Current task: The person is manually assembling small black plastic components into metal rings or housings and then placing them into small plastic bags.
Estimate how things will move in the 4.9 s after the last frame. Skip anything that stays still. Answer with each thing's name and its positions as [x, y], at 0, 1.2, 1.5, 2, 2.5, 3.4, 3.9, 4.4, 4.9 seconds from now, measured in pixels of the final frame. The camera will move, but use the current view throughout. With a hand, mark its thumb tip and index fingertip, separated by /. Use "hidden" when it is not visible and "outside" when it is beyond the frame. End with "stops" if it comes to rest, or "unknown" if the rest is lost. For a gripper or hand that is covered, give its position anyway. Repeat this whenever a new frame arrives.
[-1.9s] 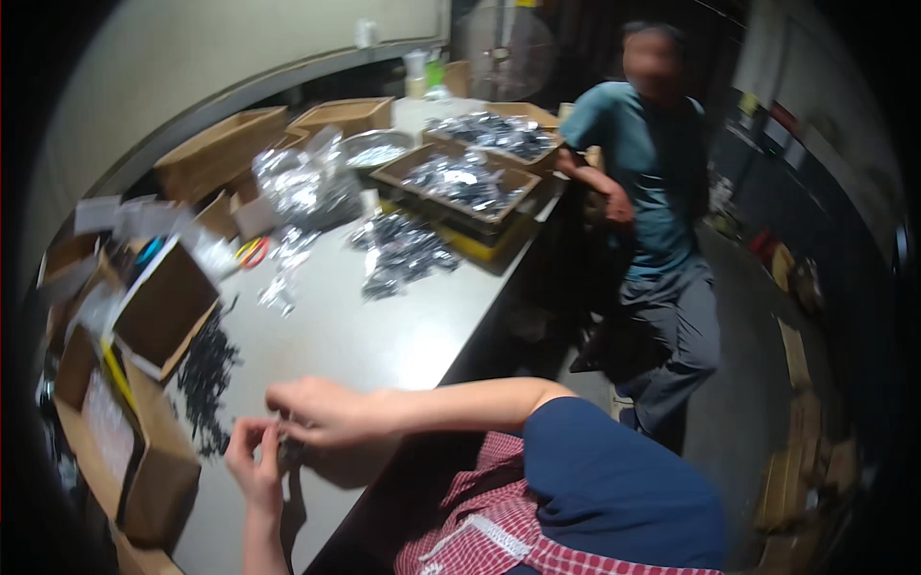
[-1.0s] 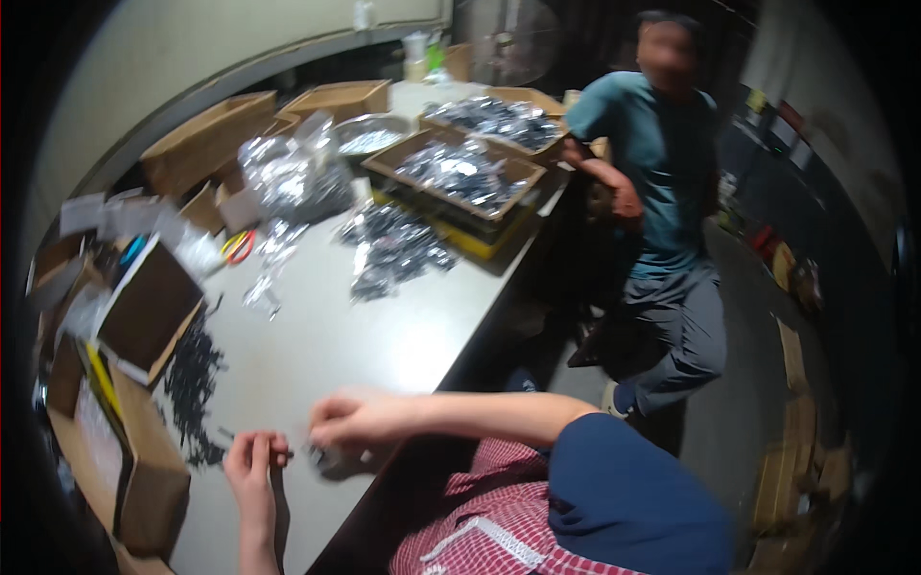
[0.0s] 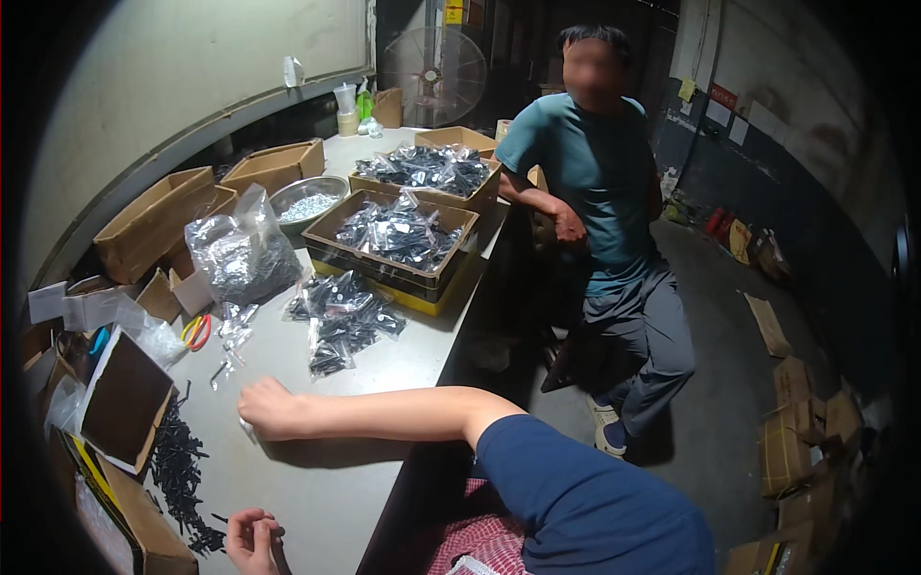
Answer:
small clear zip bag with hex key: [247, 427] [257, 531] [256, 537] [252, 537] [247, 520] [254, 520] [252, 502] [251, 485] [251, 479]
left hand: [266, 522]/[261, 510] [228, 515]/[228, 504] [221, 519]/[223, 514] [214, 518]/[215, 520] [245, 517]/[238, 527] [267, 525]/[255, 517] [265, 519]/[264, 515] [252, 507]/[240, 487] [253, 505]/[236, 479]
right hand: [257, 420]/[257, 415] [266, 525]/[266, 522] [265, 521]/[264, 525] [262, 523]/[260, 526] [284, 517]/[245, 512] [277, 515]/[258, 511] [263, 501]/[253, 498] [272, 478]/[262, 470] [267, 472]/[256, 458]

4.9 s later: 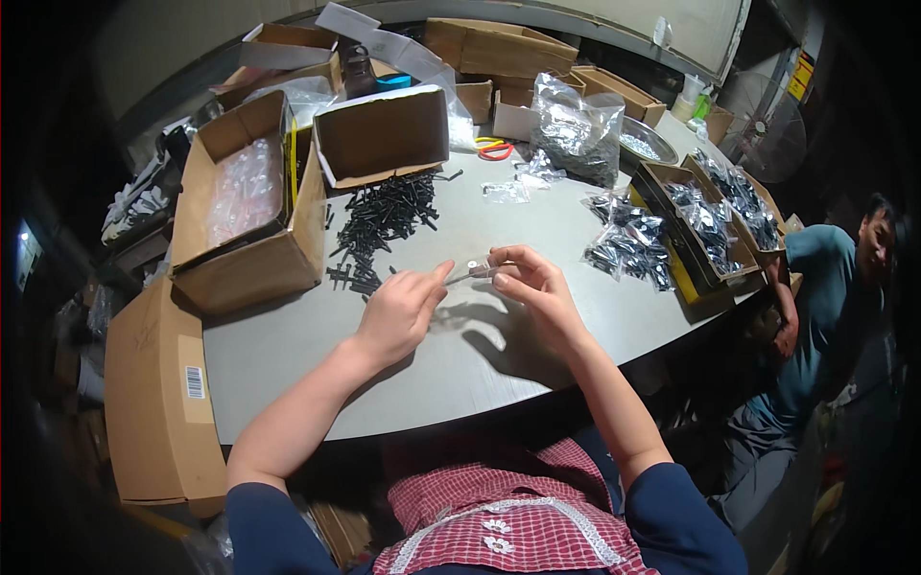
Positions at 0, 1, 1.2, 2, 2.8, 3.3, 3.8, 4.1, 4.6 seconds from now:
small clear zip bag with hex key: [469, 275] [476, 370] [463, 350] [415, 292] [428, 306] [422, 296] [421, 299] [417, 295] [414, 308]
bunch of black screws: hidden hidden hidden [455, 251] [460, 226] [420, 274] hidden hidden hidden
bunch of black screws: hidden hidden hidden hidden hidden [488, 224] [505, 232] [483, 238] [476, 237]
left hand: [442, 293]/[451, 264] [504, 389]/[490, 380] [495, 370]/[481, 361] [447, 305]/[429, 304] [465, 317]/[454, 309] [449, 307]/[448, 290] [458, 307]/[441, 305] [456, 302]/[440, 301] [417, 257]/[419, 268]
right hand: [497, 281]/[490, 265] [373, 311]/[354, 291] [418, 275]/[395, 269] [453, 268]/[461, 243] [462, 229]/[456, 233] [430, 278]/[420, 273] [517, 238]/[503, 227] [487, 249]/[494, 244] [483, 246]/[489, 242]

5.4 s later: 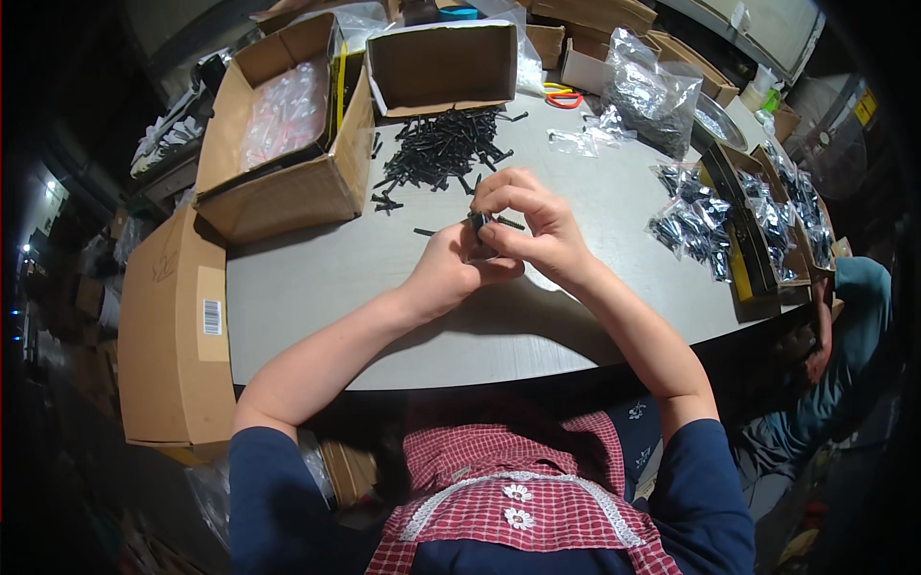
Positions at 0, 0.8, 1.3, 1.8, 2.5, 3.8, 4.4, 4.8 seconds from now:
small clear zip bag with hex key: [482, 250] [497, 276] [502, 284] [501, 286] [484, 264] [486, 251] [482, 254] [487, 268]
bunch of black screws: hidden [468, 182] [490, 208] [554, 222] [490, 243] hidden hidden hidden
left hand: [511, 270]/[507, 253] [533, 295]/[516, 285] [535, 301]/[518, 293] [533, 305]/[518, 296] [522, 279]/[513, 264] [525, 270]/[516, 255] [522, 274]/[510, 258] [518, 288]/[520, 257]
right hand: [486, 236]/[483, 217] [491, 182]/[470, 174] [512, 226]/[507, 211] [564, 235]/[568, 221] [507, 259]/[497, 240] [518, 245]/[522, 234] [524, 253]/[500, 228] [509, 271]/[491, 256]

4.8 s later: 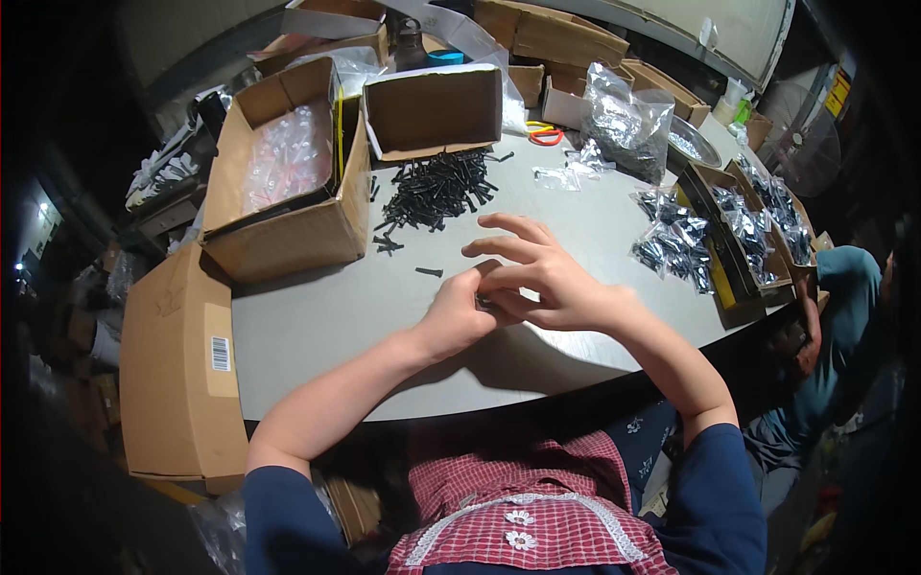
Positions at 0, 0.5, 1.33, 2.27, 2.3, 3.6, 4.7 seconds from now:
small clear zip bag with hex key: [486, 300] [518, 295] [506, 286] [498, 313] [498, 319] [487, 338] hidden
left hand: [516, 317]/[515, 289] [506, 299]/[508, 261] [496, 272]/[504, 269] [493, 280]/[491, 285] [492, 282]/[489, 286] [484, 296]/[482, 300] [472, 268]/[472, 256]
right hand: [507, 301]/[490, 289] [520, 272]/[512, 261] [522, 272]/[523, 265] [516, 291]/[519, 287] [515, 293]/[518, 289] [513, 333]/[514, 334] [546, 200]/[548, 199]

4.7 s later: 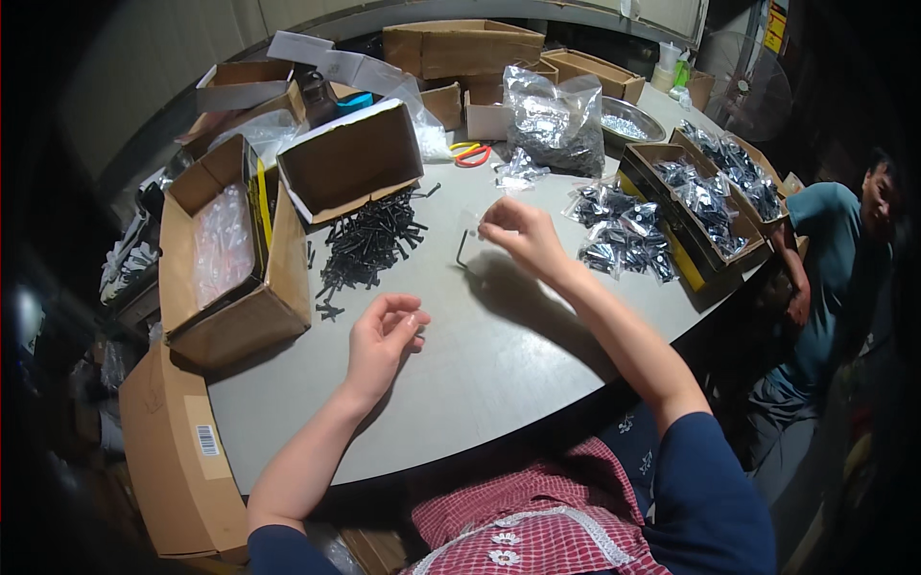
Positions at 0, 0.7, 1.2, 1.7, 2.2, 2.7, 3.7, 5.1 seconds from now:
small clear zip bag with hex key: [471, 244] [421, 346] [435, 342] [424, 344] [433, 344] [437, 351] [414, 347] [458, 371]
bunch of black screws: hidden hidden hidden hidden hidden [426, 289] [406, 290] [493, 300]
left hand: [418, 318]/[417, 304] [422, 328]/[405, 335] [452, 362]/[444, 318] [433, 345]/[427, 328] [467, 348]/[444, 351] [467, 353]/[444, 357] [443, 352]/[428, 349] [489, 381]/[475, 372]
right hand: [483, 229]/[486, 226] [446, 334]/[440, 316] [456, 338]/[441, 327] [475, 375]/[435, 357] [417, 228]/[409, 188] [449, 290]/[428, 283] [413, 323]/[406, 308] [497, 318]/[495, 294]

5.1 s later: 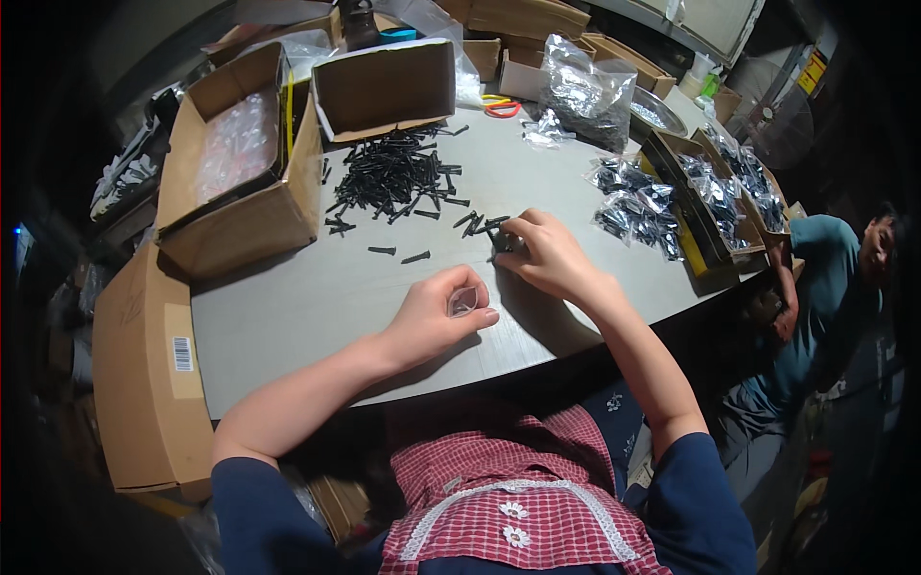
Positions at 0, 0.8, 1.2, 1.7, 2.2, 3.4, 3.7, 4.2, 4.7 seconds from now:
small clear zip bag with hex key: [463, 302] [466, 296] [452, 277] [442, 273] [444, 271] [441, 264] [438, 267] [458, 287] [462, 291]
bunch of black screws: [504, 240] [487, 208] [491, 221] hidden hidden hidden hidden hidden hidden
left hand: [495, 316]/[481, 306] [495, 312]/[483, 302] [487, 292]/[475, 283] [481, 286]/[470, 271] [484, 281]/[468, 276] [476, 277]/[465, 264] [479, 282]/[467, 268] [493, 300]/[478, 292] [499, 304]/[483, 298]
right hand: [505, 259]/[506, 235] [495, 219]/[494, 209] [504, 235]/[503, 221] [473, 240]/[459, 212] [484, 213]/[473, 203] [473, 231]/[467, 218] [461, 241]/[444, 214] [467, 234]/[474, 219] [453, 221]/[453, 211]

